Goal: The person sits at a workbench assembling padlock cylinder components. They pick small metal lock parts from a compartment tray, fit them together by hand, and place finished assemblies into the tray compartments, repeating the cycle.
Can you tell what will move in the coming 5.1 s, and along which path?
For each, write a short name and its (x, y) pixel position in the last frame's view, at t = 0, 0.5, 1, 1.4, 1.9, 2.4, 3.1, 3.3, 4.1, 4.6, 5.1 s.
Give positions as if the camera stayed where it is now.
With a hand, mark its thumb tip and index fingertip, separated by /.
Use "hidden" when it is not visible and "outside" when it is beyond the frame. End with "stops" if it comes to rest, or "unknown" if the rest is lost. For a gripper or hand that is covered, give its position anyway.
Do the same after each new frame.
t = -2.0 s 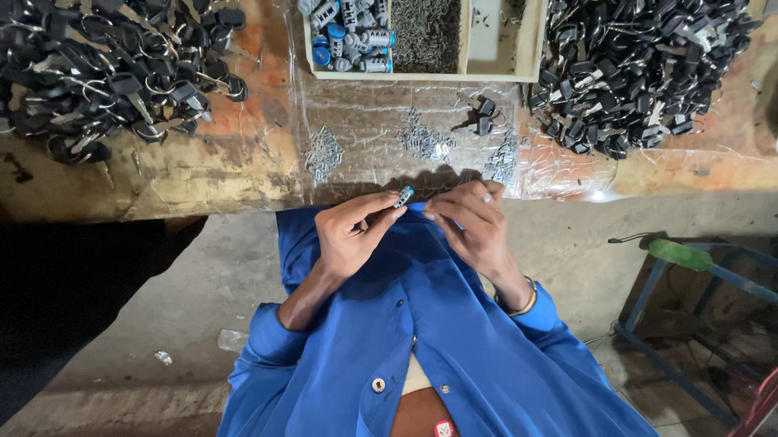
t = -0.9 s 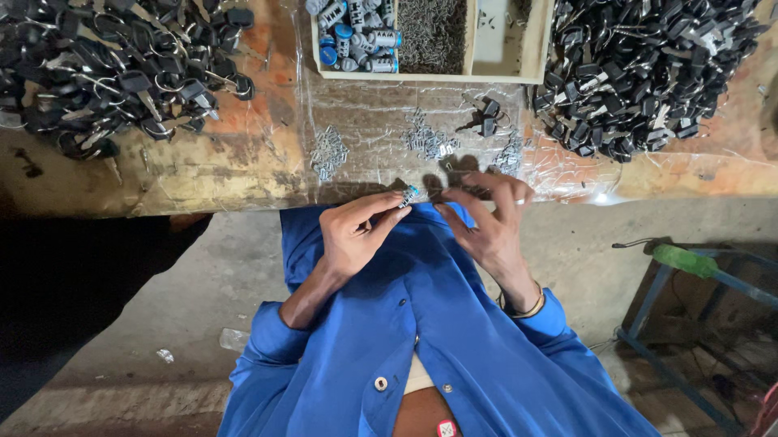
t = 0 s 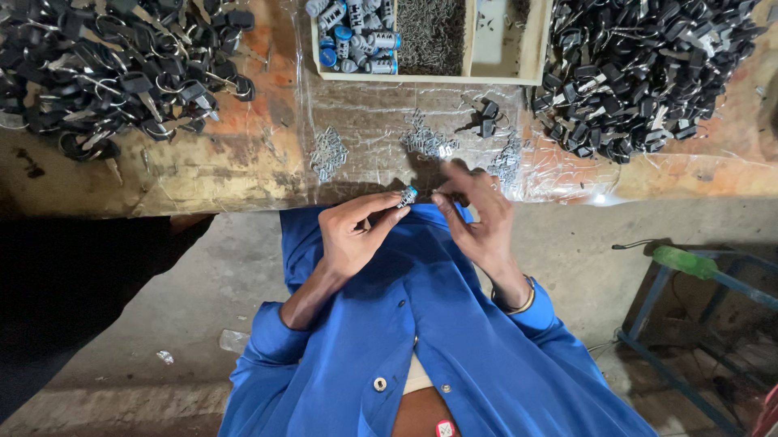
lock cylinder with blue cap: (407, 197) (408, 196) (410, 196) (411, 197) (405, 196) (410, 195) (402, 212) (394, 201) (382, 194) hidden hidden
black-headed keys on a ring: (486, 119) (486, 119) (486, 119) (486, 119) (486, 119) (486, 119) (486, 119) (483, 147) (418, 198) hidden hidden
left hand: (403, 210)/(396, 196) (403, 210)/(396, 195) (399, 212)/(398, 195) (400, 216)/(401, 202) (402, 211)/(395, 198) (403, 209)/(398, 194) (408, 220)/(408, 204) (399, 208)/(396, 193) (376, 191)/(376, 179) (400, 198)/(394, 185) (400, 205)/(399, 188)
right hand: (436, 196)/(443, 177) (429, 201)/(430, 184) (420, 207)/(420, 189) (413, 214)/(416, 202) (462, 212)/(468, 199) (420, 209)/(422, 196) (445, 170)/(454, 146) (469, 148)/(482, 135) (399, 194)/(401, 183) outside (519, 64)/(526, 17)

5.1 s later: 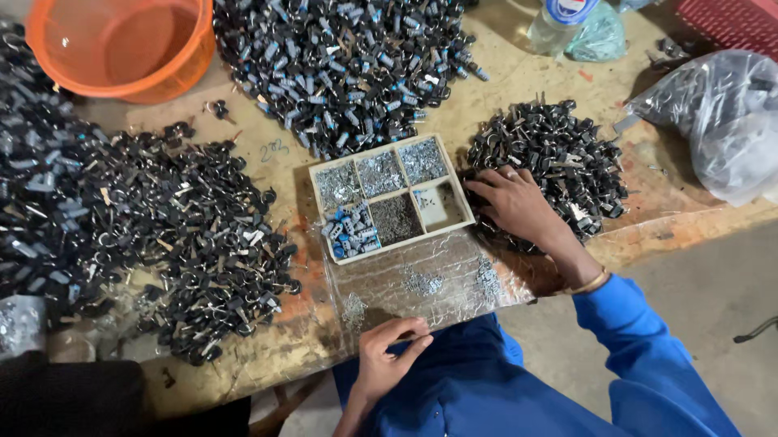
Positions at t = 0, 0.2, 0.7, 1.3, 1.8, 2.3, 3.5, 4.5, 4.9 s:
lock cylinder with blue cap: hidden hidden hidden hidden (399, 191) (391, 214) (393, 222) stops
left hand: (427, 337)/(421, 321) (424, 323)/(421, 308) (429, 204)/(421, 197) (433, 201)/(435, 197) (399, 196)/(402, 183) (387, 227)/(382, 211) (394, 231)/(386, 219) stops
right hand: (473, 208)/(462, 182) (483, 212)/(478, 201) (497, 188)/(507, 184) (475, 252)/(477, 237) (425, 220)/(424, 210) (404, 206)/(405, 197) (400, 215)/(396, 214) (402, 222)/(396, 218) (405, 225)/(398, 216)

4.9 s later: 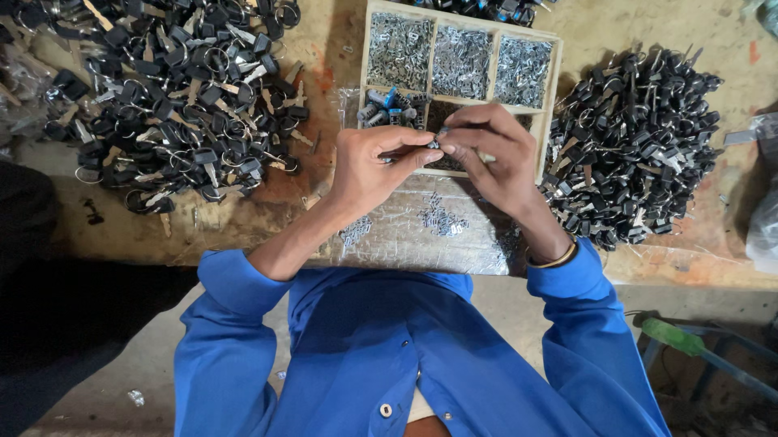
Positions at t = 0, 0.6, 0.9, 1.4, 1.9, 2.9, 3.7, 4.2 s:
right hand: (446, 148)/(446, 136) (447, 148)/(447, 139) (453, 143)/(443, 130) (448, 145)/(448, 128) (455, 122)/(466, 116) (447, 137)/(445, 126) (452, 133)/(451, 126) (446, 138)/(444, 129)

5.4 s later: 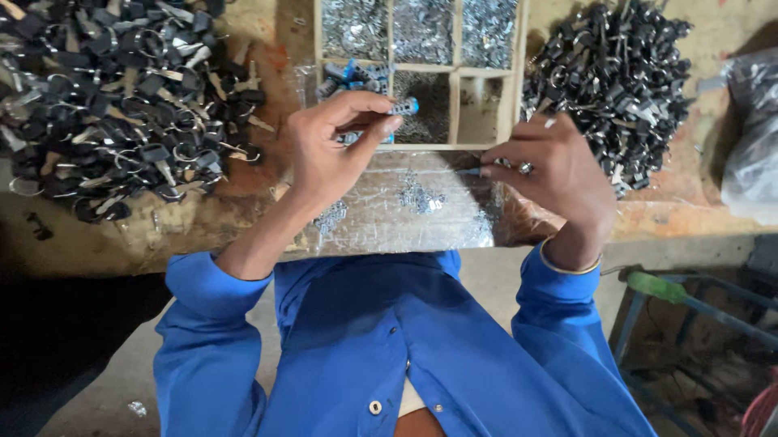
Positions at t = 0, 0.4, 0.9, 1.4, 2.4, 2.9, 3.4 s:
lock cylinder with blue cap: (404, 107) (397, 151) (389, 251) (393, 247) (400, 244) stops
black-headed keys on a ring: (496, 169) (474, 179) (478, 172) stops
left hand: (393, 119)/(388, 105) (381, 163)/(376, 146) (383, 261)/(378, 243) (387, 259)/(382, 242) (396, 256)/(392, 244) stops
right hand: (488, 170)/(490, 155) (479, 206)/(488, 187) (445, 252)/(473, 217) (454, 255)/(457, 249) (411, 255)/(411, 243) (438, 252)/(441, 247) (415, 249)/(422, 231)

